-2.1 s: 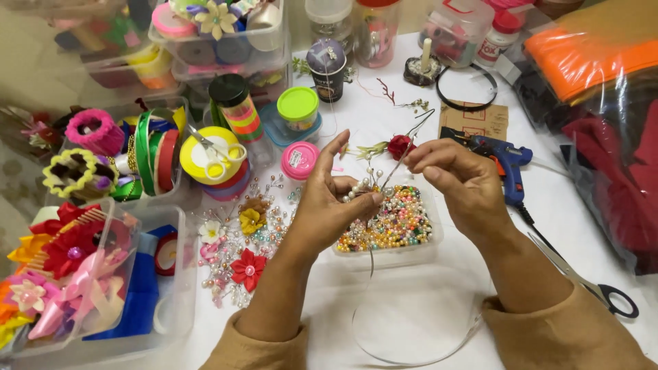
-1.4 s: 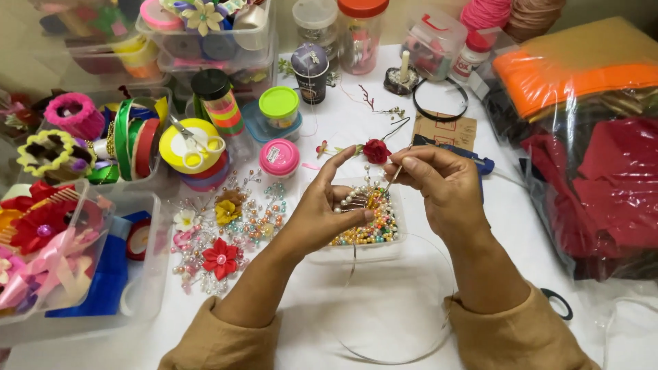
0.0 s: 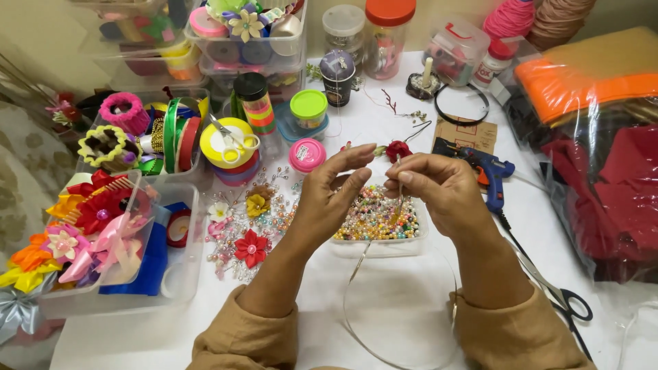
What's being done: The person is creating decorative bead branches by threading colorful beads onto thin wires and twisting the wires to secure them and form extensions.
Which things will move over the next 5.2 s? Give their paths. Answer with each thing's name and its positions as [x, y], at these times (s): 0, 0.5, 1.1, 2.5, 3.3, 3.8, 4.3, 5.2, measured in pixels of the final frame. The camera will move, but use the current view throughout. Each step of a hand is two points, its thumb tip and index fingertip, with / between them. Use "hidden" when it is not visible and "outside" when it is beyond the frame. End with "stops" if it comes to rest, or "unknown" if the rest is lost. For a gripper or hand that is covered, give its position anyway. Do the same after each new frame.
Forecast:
pearl bead branch with long wire: [360, 191] [375, 200] [387, 195] [393, 191] [390, 187] [394, 189] [386, 192] [386, 188]
left hand: [370, 168]/[377, 144] [386, 197]/[391, 188] [377, 178]/[380, 174] [385, 185]/[390, 183] [386, 180]/[388, 179] [394, 190]/[394, 186] [395, 189]/[391, 187] [409, 205]/[385, 153]
right hand: [401, 176]/[395, 174] [392, 196]/[386, 195] [395, 196]/[392, 189] [398, 185]/[399, 187] [401, 187]/[391, 181] [402, 192]/[405, 179] [399, 192]/[406, 168] [442, 162]/[438, 168]

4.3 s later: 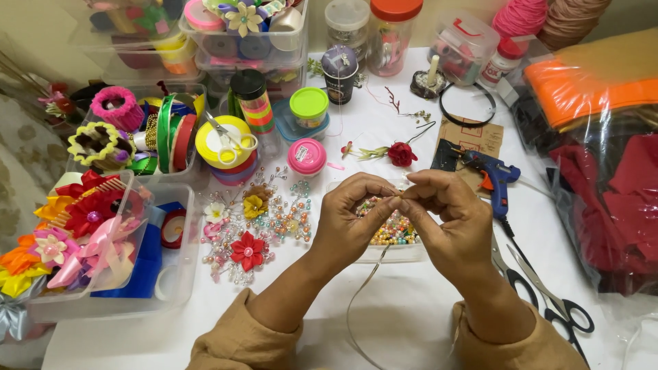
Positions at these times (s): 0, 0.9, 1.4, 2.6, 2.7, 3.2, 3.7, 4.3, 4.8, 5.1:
pearl bead branch with long wire: [391, 201] [390, 197] [387, 191] [373, 201] [372, 200] [375, 191] [375, 195] [373, 200] [383, 207] [383, 207]
left hand: [400, 200]/[396, 196] [414, 216]/[390, 159] [397, 202]/[392, 167] [388, 219]/[378, 157] [387, 221]/[376, 155] [378, 197]/[360, 141] [385, 217]/[360, 144] [385, 220]/[365, 146] [391, 229]/[382, 154] [393, 227]/[382, 153]
right hand: [403, 201]/[412, 177] [450, 171]/[446, 177] [456, 165]/[449, 167] [390, 214]/[399, 207] [390, 213]/[396, 206] [394, 202]/[401, 199] [396, 209]/[402, 206] [408, 200]/[411, 197] [401, 202]/[407, 203] [394, 206]/[394, 204]

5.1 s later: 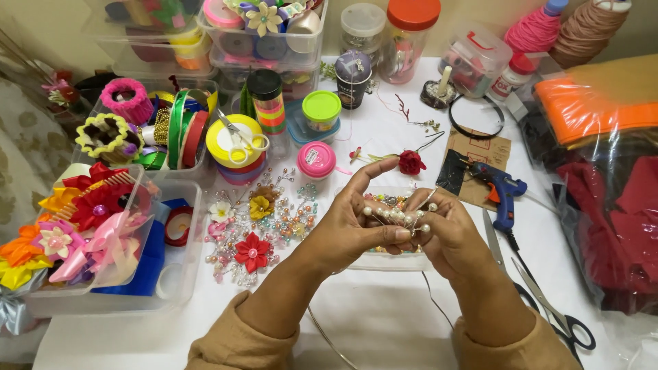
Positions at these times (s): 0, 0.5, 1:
pearl bead branch with long wire: [398, 216] [382, 207] [379, 200]
left hand: [410, 237]/[400, 162] [402, 224]/[383, 158] [392, 216]/[380, 155]
right hand: [408, 216]/[407, 213] [438, 205]/[449, 212] [428, 212]/[423, 224]

